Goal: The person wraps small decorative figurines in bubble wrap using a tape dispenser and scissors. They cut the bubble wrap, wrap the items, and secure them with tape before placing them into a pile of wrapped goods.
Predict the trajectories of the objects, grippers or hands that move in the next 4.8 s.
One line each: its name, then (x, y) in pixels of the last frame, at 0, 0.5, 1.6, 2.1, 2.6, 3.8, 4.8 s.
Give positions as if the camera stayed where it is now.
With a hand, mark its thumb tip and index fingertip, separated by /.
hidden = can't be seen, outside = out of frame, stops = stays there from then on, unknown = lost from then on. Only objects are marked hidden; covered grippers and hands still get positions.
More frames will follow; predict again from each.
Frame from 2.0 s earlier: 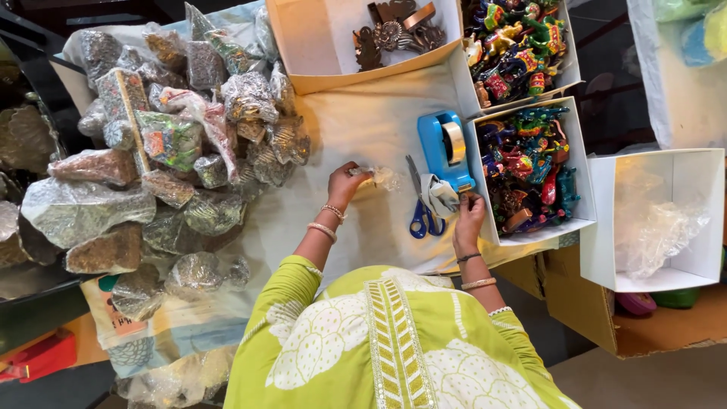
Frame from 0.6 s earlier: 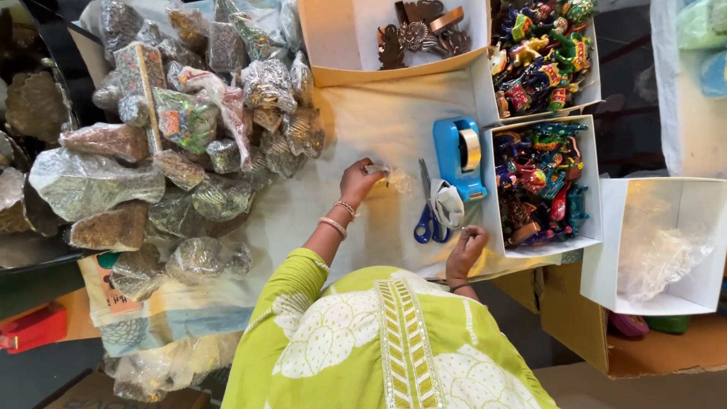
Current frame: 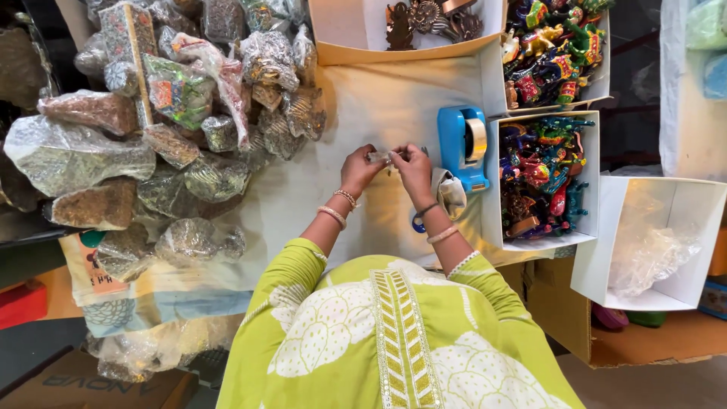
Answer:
right hand: (393, 152)/(395, 152) (390, 159)/(388, 156) (387, 161)/(382, 160) (387, 158)/(384, 157) (387, 163)/(387, 161) (389, 170)/(389, 163) (385, 167)/(393, 155)

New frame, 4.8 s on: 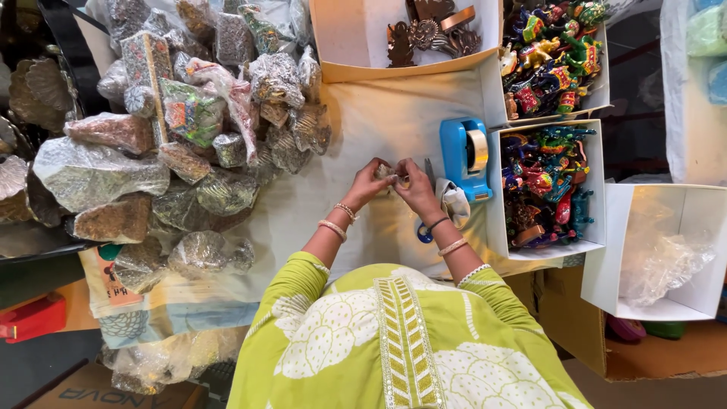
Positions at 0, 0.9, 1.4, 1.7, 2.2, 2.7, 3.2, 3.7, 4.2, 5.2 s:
small white figurine in clear plastic wrap: (391, 178) (399, 184) (399, 179) (399, 179) (377, 189) (377, 185) (380, 181) (382, 177) stops
left hand: (392, 178)/(388, 168) (386, 176)/(375, 170) (390, 191)/(389, 166) (390, 188)/(384, 173) (400, 178)/(396, 168) (378, 166)/(382, 159) (382, 183)/(380, 167) (379, 184)/(373, 172) (377, 180)/(375, 170) (373, 184)/(369, 167)
right hand: (392, 181)/(400, 169) (404, 194)/(417, 168) (412, 179)/(410, 171) (424, 211)/(431, 207) (432, 231)/(435, 210) (435, 236)/(443, 209) (431, 238)/(439, 213) (387, 186)/(392, 175) (387, 180)/(390, 178) (392, 180)/(392, 168)

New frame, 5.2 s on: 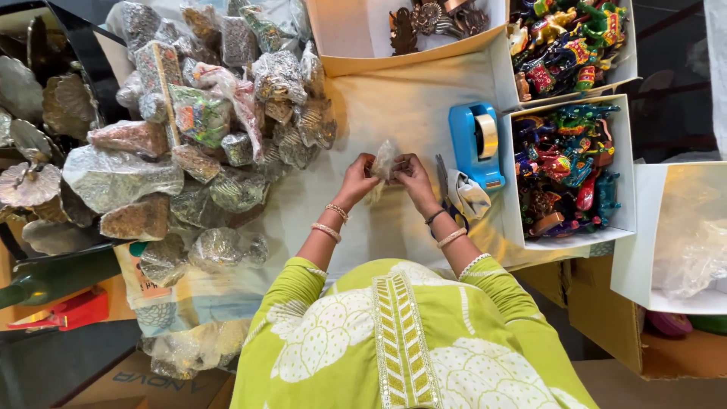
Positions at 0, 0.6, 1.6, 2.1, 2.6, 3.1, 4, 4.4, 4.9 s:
small white figurine in clear plastic wrap: (383, 168) (376, 183) (377, 188) stops
blue-handled scissors: (445, 199) (445, 200) (430, 195) (422, 190) (425, 191) (425, 194) (423, 191) stops
left hand: (379, 176)/(375, 160) (389, 163)/(383, 151) (388, 157)/(391, 155) stops
right hand: (396, 172)/(397, 160) (440, 227)/(448, 209) (416, 222)/(428, 192) (410, 218)/(420, 187) (412, 221)/(423, 190) (416, 219)/(424, 190) (413, 219)/(425, 188) stops

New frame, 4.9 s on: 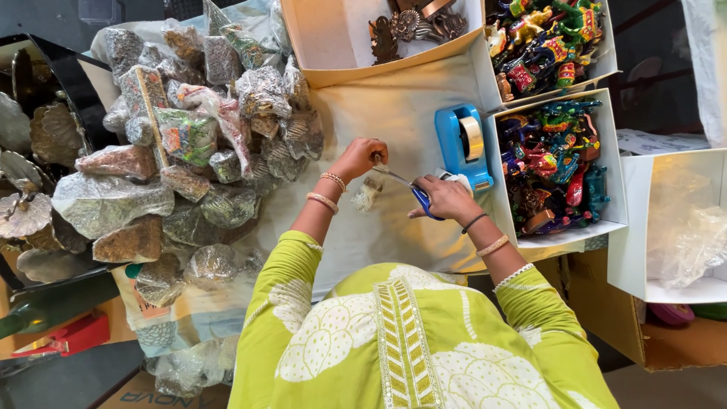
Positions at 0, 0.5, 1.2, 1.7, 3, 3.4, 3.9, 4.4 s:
small white figurine in clear plastic wrap: (368, 193) (366, 187) (366, 187) (366, 187) (375, 189) (374, 185) stops
blue-handled scissors: (413, 187) (412, 184) (431, 180) (425, 179) (434, 178) stops
small scrap of clear plastic wrap: hidden (381, 158) (313, 211) hidden hidden hidden hidden hidden
left hand: (378, 160)/(384, 159) (375, 154)/(382, 152) (298, 215)/(303, 211) (234, 309)/(231, 306) (277, 333)/(282, 333) (328, 245)/(328, 245) (383, 174)/(380, 169) (383, 182)/(376, 170)
right hand: (408, 217)/(417, 185) (406, 211)/(414, 181) (435, 206)/(434, 179) (427, 205)/(428, 178) (382, 173)/(386, 169) (395, 167)/(389, 162) (390, 177)/(384, 161) (382, 172)/(386, 170)

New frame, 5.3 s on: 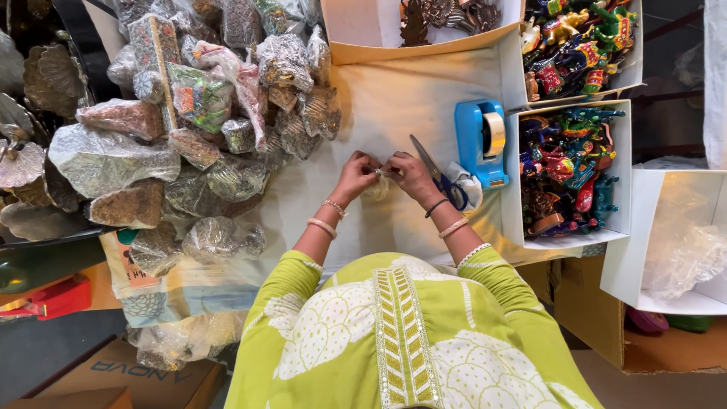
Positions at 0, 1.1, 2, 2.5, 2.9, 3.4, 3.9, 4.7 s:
right hand: (386, 174)/(385, 169) (384, 174)/(385, 170) (381, 170)/(385, 166) (381, 173)/(379, 166) (404, 179)/(403, 169) (508, 180)/(510, 173) (490, 176)/(498, 174) (489, 188)/(490, 188)

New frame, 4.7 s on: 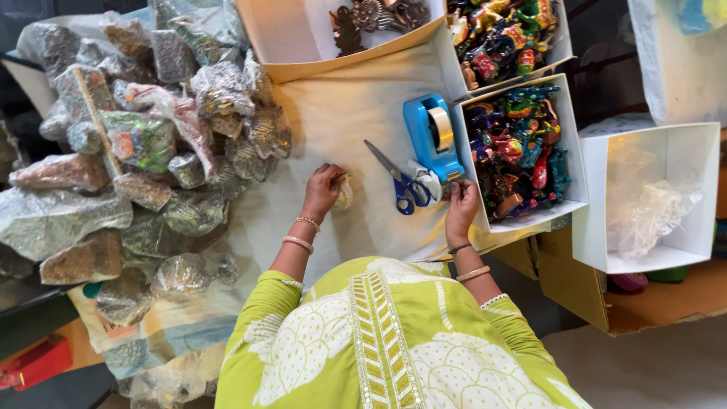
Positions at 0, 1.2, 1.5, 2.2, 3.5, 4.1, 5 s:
small white figurine in clear plastic wrap: (343, 192) (347, 194) (348, 188) (351, 191) (349, 186) (348, 176) (333, 176)
right hand: (452, 182)/(454, 182) (369, 165)/(370, 165) (350, 167)/(353, 171) (351, 175)/(350, 172) (359, 173)/(353, 167) (360, 170)/(350, 164) (364, 167)/(353, 164)

